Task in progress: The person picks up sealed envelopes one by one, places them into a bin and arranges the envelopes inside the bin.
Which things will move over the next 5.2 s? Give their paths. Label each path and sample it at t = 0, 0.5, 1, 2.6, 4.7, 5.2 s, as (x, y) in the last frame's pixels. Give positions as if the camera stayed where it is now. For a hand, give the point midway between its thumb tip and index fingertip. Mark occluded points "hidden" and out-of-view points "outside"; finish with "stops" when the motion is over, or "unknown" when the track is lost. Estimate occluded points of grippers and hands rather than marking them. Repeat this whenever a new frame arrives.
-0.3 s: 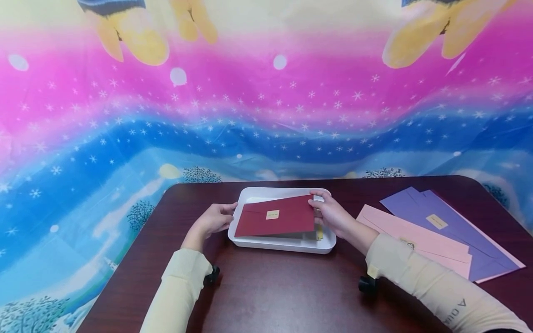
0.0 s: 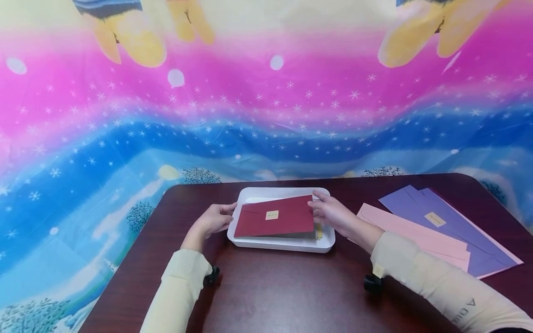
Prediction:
pink envelope with dark-marked gold seal: (409, 241) (409, 241) (409, 241) (407, 251) hidden (396, 231)
right hand: (315, 198) (323, 197) (326, 195) (415, 234) unknown

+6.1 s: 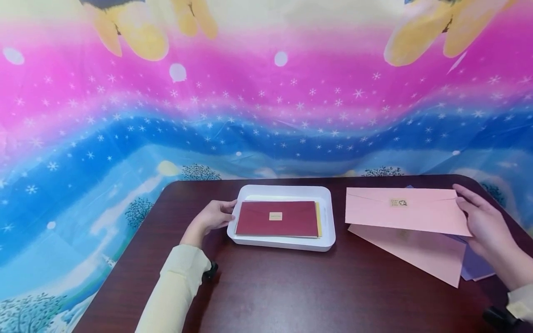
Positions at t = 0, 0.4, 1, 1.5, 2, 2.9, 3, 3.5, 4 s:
pink envelope with dark-marked gold seal: (405, 210) (393, 195) (351, 185) (313, 186) (294, 196) (279, 214) stops
right hand: (457, 187) (446, 175) (398, 162) (359, 171) (338, 177) (318, 193) (316, 194) (316, 196) (321, 195)

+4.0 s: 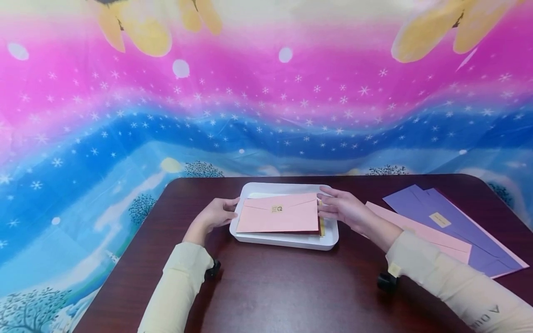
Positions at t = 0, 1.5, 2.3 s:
right hand: (324, 194) (364, 186) (423, 211)

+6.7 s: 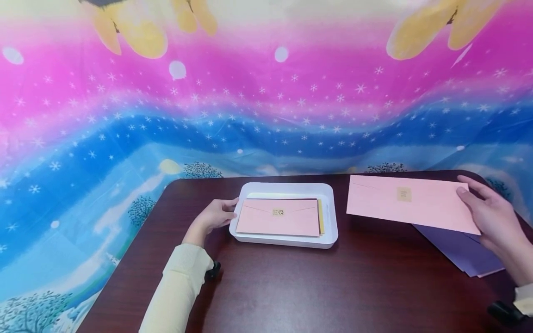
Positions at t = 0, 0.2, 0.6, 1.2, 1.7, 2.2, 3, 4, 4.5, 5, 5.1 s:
pink envelope with plain gold seal: (411, 203) (406, 201) (390, 198) (358, 201) (333, 204) (312, 202) (289, 208) (278, 210) (278, 212) (277, 212) (278, 216)
right hand: (459, 178) (455, 176) (439, 176) (404, 178) (375, 178) (352, 179) (328, 183) (313, 189) (316, 190) (322, 190) (323, 191)

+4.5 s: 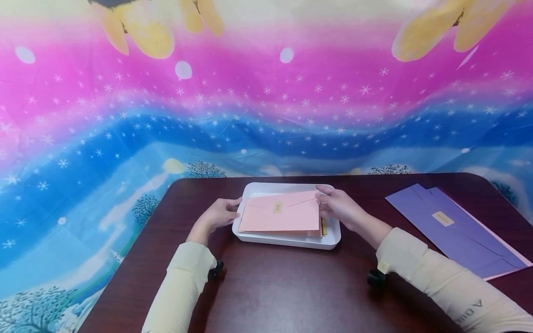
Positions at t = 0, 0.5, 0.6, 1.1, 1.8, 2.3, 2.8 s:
right hand: (319, 191) (326, 190) (326, 191) (329, 190) (346, 191) (385, 179) (429, 191)

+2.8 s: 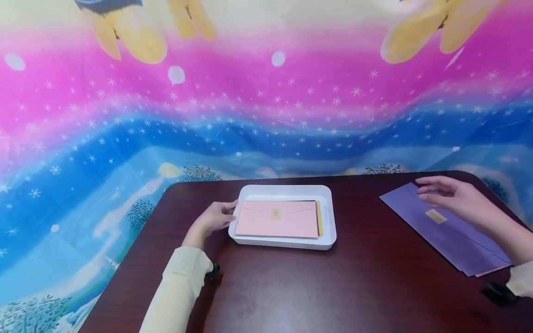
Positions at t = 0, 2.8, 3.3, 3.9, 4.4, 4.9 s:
purple envelope with rectangular gold seal: (439, 224) hidden hidden (422, 194) (412, 189) (383, 188)

